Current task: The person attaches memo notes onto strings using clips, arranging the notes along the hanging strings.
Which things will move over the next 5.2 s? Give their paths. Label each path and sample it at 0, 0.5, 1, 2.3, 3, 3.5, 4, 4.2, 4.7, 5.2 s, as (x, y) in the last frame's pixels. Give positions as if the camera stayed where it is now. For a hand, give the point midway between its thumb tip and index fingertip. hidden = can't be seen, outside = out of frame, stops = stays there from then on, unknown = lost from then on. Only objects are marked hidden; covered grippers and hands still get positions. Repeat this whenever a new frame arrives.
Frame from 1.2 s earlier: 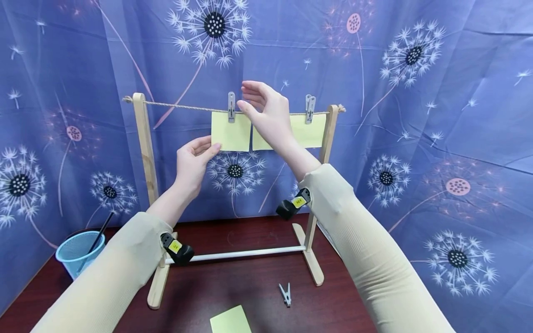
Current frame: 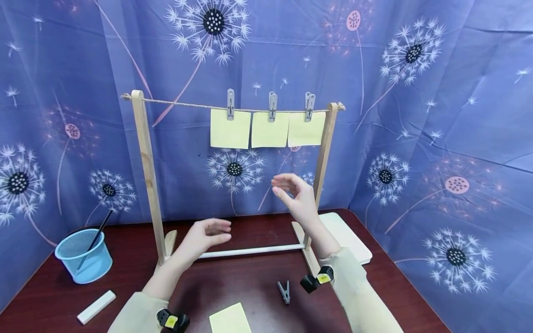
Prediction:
yellow memo note: (230, 321) (230, 321) (230, 321) (226, 316) (222, 312) stops
gray plastic clip: (285, 292) (285, 292) (285, 292) (274, 280) (275, 282) (275, 282) (274, 282) (273, 277) (273, 265) (275, 260)
left hand: (233, 230) (238, 270) (238, 304) (230, 309) (226, 301) (225, 305) (226, 302) (226, 302) stops
right hand: (277, 183) (279, 231) (286, 264) (284, 280) (284, 277) (281, 279) (281, 280) (281, 276) (279, 263) (281, 255)

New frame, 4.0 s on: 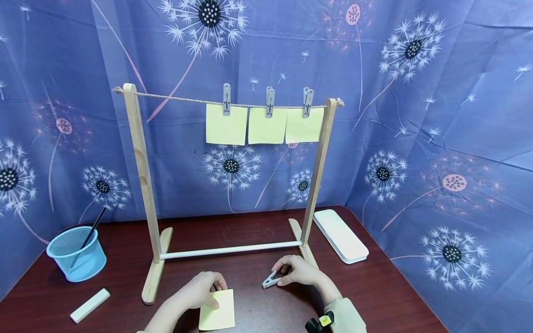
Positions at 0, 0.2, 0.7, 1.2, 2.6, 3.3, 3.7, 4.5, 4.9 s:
yellow memo note: (217, 310) (216, 310) (216, 309) (215, 309) (213, 298) (206, 262) (195, 231) (180, 167) (175, 139)
gray plastic clip: (271, 280) (270, 276) (270, 264) (273, 258) (267, 256) (248, 232) (233, 201) (200, 136) (188, 101)
left hand: (223, 300) (222, 300) (222, 299) (220, 297) (217, 285) (204, 254) (192, 222) (173, 161) (167, 133)
right hand: (278, 278) (277, 274) (276, 261) (278, 253) (272, 251) (250, 227) (235, 196) (203, 128) (189, 92)

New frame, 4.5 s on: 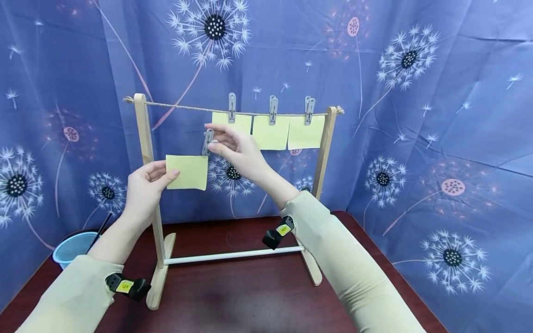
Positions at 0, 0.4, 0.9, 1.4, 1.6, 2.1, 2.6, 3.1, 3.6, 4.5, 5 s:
yellow memo note: (187, 172) (182, 145) (183, 131) (185, 132) stops
gray plastic clip: (207, 142) (197, 109) (186, 91) (186, 89) (186, 92) (185, 97) (185, 102) (185, 108) (184, 109) (183, 104) (183, 103)
left hand: (180, 166) (175, 139) (174, 124) (176, 124) (176, 125) (176, 126) (177, 125) (176, 125) (175, 125) (177, 131) (178, 141)
right hand: (209, 134) (197, 100) (184, 81) (184, 80) (184, 81) (183, 86) (183, 89) (181, 94) (180, 95) (182, 91) (193, 95)

